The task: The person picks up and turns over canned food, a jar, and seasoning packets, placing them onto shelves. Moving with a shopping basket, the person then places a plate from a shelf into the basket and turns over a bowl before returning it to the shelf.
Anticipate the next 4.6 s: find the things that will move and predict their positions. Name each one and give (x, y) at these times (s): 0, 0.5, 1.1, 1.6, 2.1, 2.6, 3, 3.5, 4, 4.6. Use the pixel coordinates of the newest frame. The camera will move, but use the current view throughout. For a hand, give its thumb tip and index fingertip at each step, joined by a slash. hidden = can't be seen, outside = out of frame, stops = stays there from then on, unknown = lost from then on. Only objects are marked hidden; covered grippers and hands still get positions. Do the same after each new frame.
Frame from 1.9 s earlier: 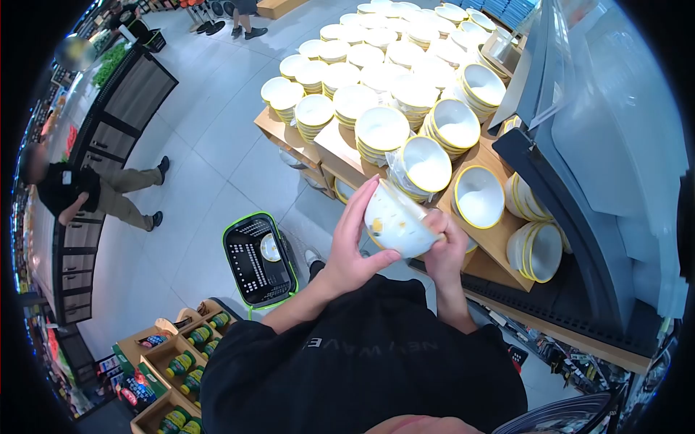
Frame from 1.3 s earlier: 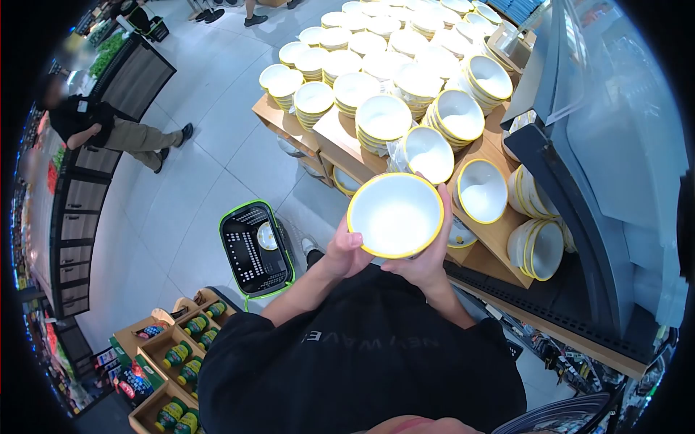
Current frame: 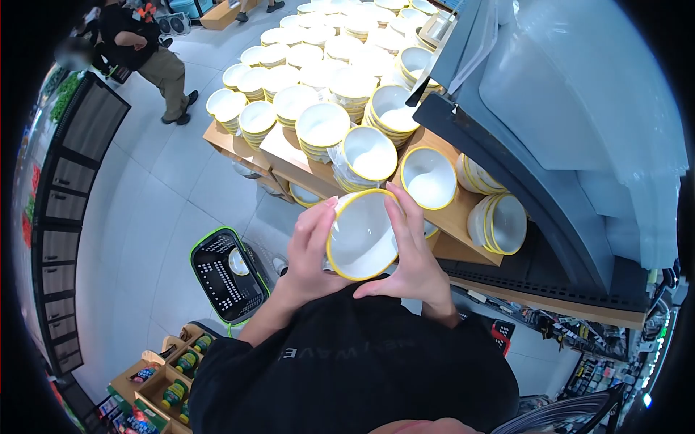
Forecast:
white bowl with yellow rim: (364, 233) (432, 180) (430, 175) (429, 172) (431, 175) stops
left hand: (371, 265)/(331, 206) (374, 261)/(366, 202) (371, 270)/(370, 223) (368, 266)/(368, 224) (352, 257)/(352, 229) unknown
right hand: (356, 295)/(390, 194) (405, 204)/(465, 159) unknown

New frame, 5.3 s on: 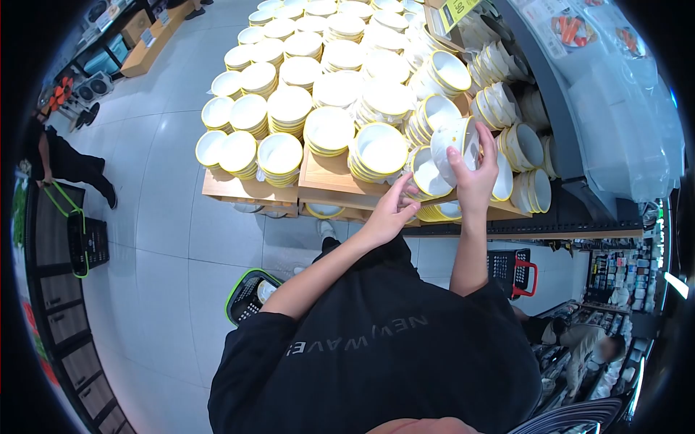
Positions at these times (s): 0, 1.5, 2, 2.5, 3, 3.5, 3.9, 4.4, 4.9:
yellow-rimmed bowl with tulip print: (456, 150) (366, 163) (366, 175) (360, 180) (367, 175) (322, 186) (315, 213) (272, 220) (271, 219)
thin white wrapping sheet: (443, 151) (373, 206) (377, 218) (385, 207) (394, 186) (376, 125) (287, 73) (287, 89) (283, 106)
left hand: (418, 208)/(411, 175) (339, 157)/(355, 145) (358, 172)/(332, 142) (379, 201)/(378, 143) (378, 202)/(357, 136) (338, 211)/(291, 156) (334, 241)/(283, 186) (295, 240)/(236, 203) (295, 238)/(237, 201)
right hand: (450, 151)/(478, 125) (381, 190)/(402, 114) (389, 162)/(378, 145) (376, 169)/(370, 147) (401, 155)/(388, 148) (392, 86)/(378, 87) (291, 63)/(286, 72) (295, 75)/(294, 77) (286, 109)/(273, 107)

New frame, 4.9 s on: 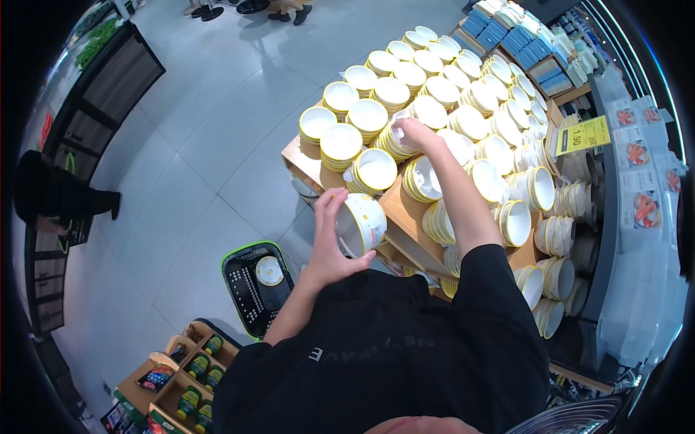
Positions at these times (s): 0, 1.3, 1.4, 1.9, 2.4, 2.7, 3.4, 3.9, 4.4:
yellow-rimmed bowl with tulip print: (361, 226) (478, 204) (479, 205) (475, 205) (471, 205) (466, 204) (457, 200) (452, 195) (453, 193)
left hand: (371, 253)/(348, 194) (461, 202)/(453, 171) (459, 201)/(459, 174) (470, 205)/(451, 160) (466, 208)/(448, 164) (459, 203)/(443, 165) (451, 200)/(435, 163) (446, 195)/(430, 161) (445, 190)/(428, 162)
right hand: (404, 137)/(393, 128) (439, 225)/(512, 196) (439, 223)/(515, 202) (438, 223)/(509, 217) (435, 226)/(504, 213) (432, 228)/(505, 202) (425, 224)/(486, 202) (423, 221)/(489, 193) (425, 219)/(484, 183)

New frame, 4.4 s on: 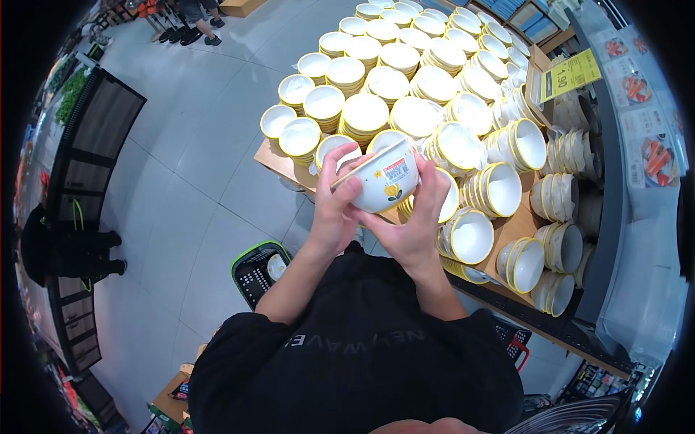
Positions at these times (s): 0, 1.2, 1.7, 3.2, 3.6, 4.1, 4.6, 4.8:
yellow-rimmed bowl with tulip print: (380, 177) (389, 197) (414, 225) (405, 100) (414, 110) (413, 112) stops
left hand: (358, 179)/(355, 146) (408, 245)/(337, 150) (423, 298)/(382, 169) (268, 134)/(243, 86) (212, 132)/(200, 101) (216, 131)/(208, 101) (285, 139)/(290, 120) (327, 172)/(331, 162)
right hand: (356, 212)/(413, 158) (367, 245)/(433, 177) (386, 255)/(456, 211) (393, 106)/(416, 70) (399, 115)/(424, 85) (392, 119)/(421, 89) (417, 170)/(433, 173) (411, 242)/(424, 267)

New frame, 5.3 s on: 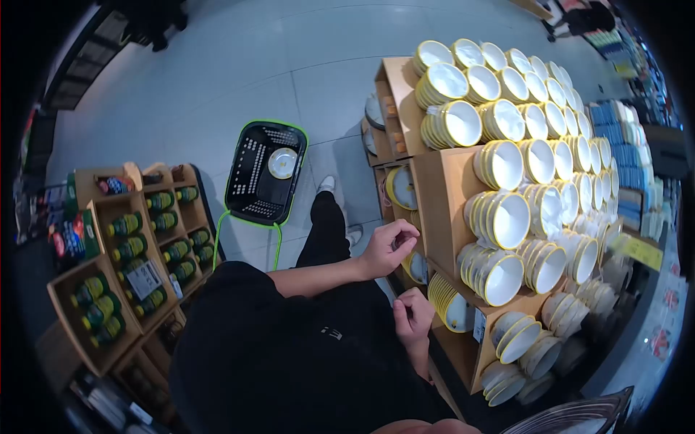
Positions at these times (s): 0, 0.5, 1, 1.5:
left hand: (413, 241)/(414, 236) (281, 207)/(282, 208) (268, 182)/(269, 182) (277, 177)/(276, 180)
right hand: (392, 299)/(400, 306) (333, 267)/(337, 262) (285, 230)/(287, 229) (310, 238)/(310, 239)

